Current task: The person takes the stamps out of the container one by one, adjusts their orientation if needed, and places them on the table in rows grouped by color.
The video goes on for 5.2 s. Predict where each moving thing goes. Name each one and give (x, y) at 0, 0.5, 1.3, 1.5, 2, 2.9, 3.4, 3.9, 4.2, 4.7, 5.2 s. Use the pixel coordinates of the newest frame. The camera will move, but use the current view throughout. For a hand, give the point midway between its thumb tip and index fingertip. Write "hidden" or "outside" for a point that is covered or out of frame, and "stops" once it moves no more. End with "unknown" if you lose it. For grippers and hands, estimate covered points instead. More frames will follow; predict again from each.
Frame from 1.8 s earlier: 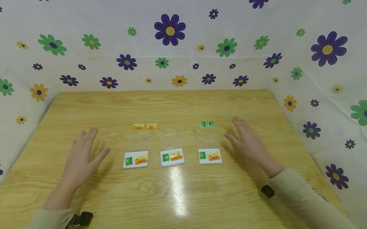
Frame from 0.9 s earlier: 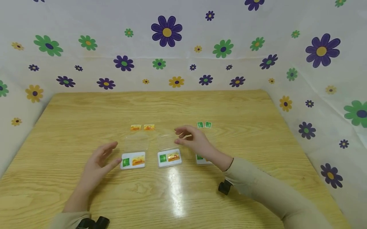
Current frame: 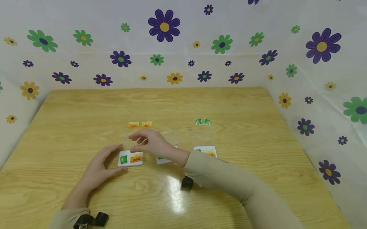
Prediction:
green stamp: (124, 160) (124, 160) (123, 158) (123, 158) (123, 157) (147, 136) (170, 126) (184, 123) (187, 122) stops
right hand: (133, 144) (126, 150) (125, 157) (125, 157) (124, 156) (148, 135) (170, 124) (184, 121) (188, 120) (189, 121) (190, 122)

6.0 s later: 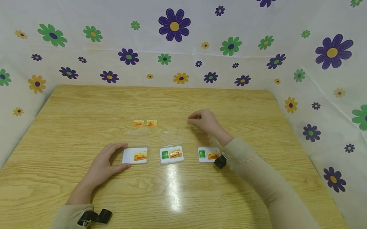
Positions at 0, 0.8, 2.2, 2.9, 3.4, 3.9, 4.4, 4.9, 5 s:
yellow-orange stamp: (140, 156) (140, 156) (140, 157) (141, 153) (151, 136) (160, 126) (163, 122) stops
right hand: (189, 120) (159, 136) (144, 155) (146, 151) (155, 135) (163, 126) (166, 123) stops

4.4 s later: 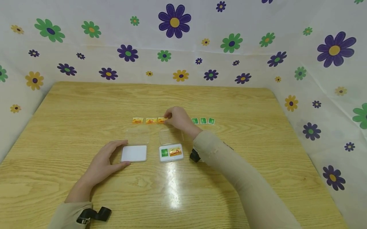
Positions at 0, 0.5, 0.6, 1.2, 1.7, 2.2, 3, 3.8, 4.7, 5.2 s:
left hand: (131, 151) (131, 151) (131, 151) (131, 151) (131, 151) (131, 151) (131, 152) (135, 150) (166, 149) (167, 150)
right hand: (166, 121) (166, 120) (166, 121) (167, 120) (167, 119) (168, 122) (172, 136) (170, 148) (165, 150) (164, 152)

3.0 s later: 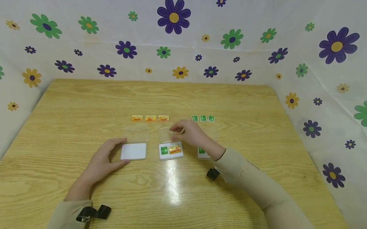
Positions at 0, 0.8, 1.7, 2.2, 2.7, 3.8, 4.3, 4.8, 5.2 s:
green stamp: (164, 150) (164, 150) (164, 150) (164, 150) (164, 150) (189, 123) (188, 119) stops
left hand: (131, 150) (134, 148) (165, 147) stops
right hand: (172, 134) (170, 146) (165, 148) (164, 150) (164, 150) (188, 125) (188, 119) stops

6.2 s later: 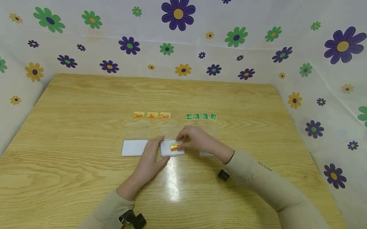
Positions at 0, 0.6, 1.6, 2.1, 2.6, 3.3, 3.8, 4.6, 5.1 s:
yellow-orange stamp: (175, 147) (176, 148) (175, 125) (176, 116) stops
right hand: (179, 144) (178, 147) (177, 125) (179, 116) (178, 116) (179, 113) (194, 116) (207, 138) (208, 142)

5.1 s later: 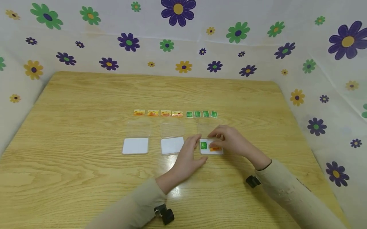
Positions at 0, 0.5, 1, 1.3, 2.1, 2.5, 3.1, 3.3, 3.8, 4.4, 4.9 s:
green stamp: (204, 146) (204, 145) (204, 145) (204, 144) (220, 117) stops
right hand: (209, 141) (206, 144) (204, 145) (204, 144) (220, 119) (221, 116) (220, 118) (217, 125) (216, 145) (215, 147) (215, 143)

